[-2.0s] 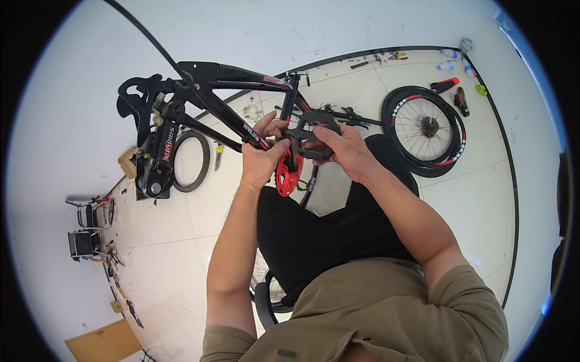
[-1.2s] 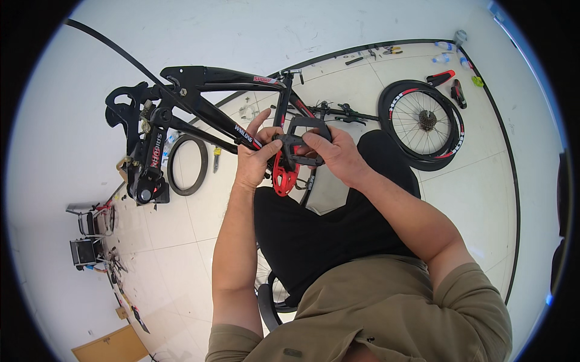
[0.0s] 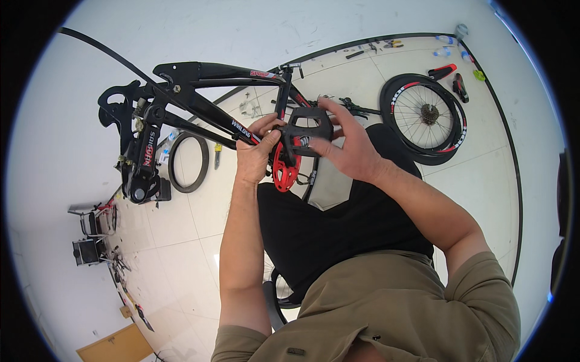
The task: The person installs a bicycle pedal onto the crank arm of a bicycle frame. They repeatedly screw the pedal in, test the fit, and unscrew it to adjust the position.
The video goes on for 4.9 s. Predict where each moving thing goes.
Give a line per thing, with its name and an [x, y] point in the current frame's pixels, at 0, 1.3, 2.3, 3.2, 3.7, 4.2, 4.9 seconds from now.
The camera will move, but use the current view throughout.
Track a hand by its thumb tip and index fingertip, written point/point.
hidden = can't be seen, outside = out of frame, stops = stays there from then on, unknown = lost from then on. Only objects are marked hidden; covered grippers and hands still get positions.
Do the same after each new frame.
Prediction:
right hand: [316, 139]/[319, 108] [342, 140]/[328, 112] [349, 133]/[327, 99] [351, 137]/[332, 112] [351, 137]/[323, 107] [355, 127]/[329, 102] [352, 128]/[329, 102]

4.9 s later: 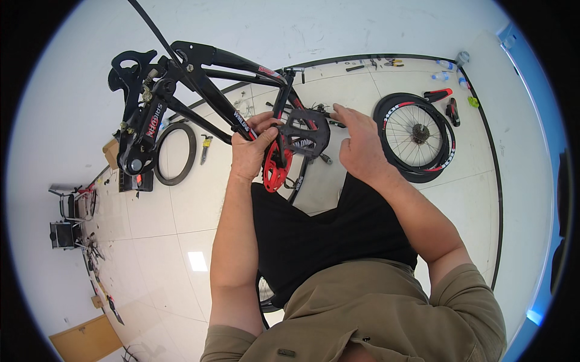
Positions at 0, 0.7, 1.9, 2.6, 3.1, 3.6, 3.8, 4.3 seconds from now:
right hand: [350, 138]/[332, 110] [353, 138]/[336, 108] [349, 147]/[333, 108] [351, 146]/[342, 107] [350, 149]/[337, 106] [346, 149]/[334, 121] [350, 145]/[337, 111] [351, 143]/[337, 116]

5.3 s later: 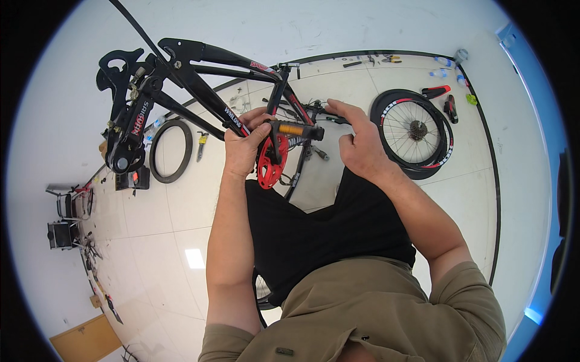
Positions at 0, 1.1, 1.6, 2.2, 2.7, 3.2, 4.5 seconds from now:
right hand: [351, 135]/[334, 102] [349, 142]/[324, 111] [350, 140]/[334, 108] [343, 149]/[329, 119] [346, 147]/[330, 104] [347, 144]/[329, 113] [339, 148]/[328, 110]

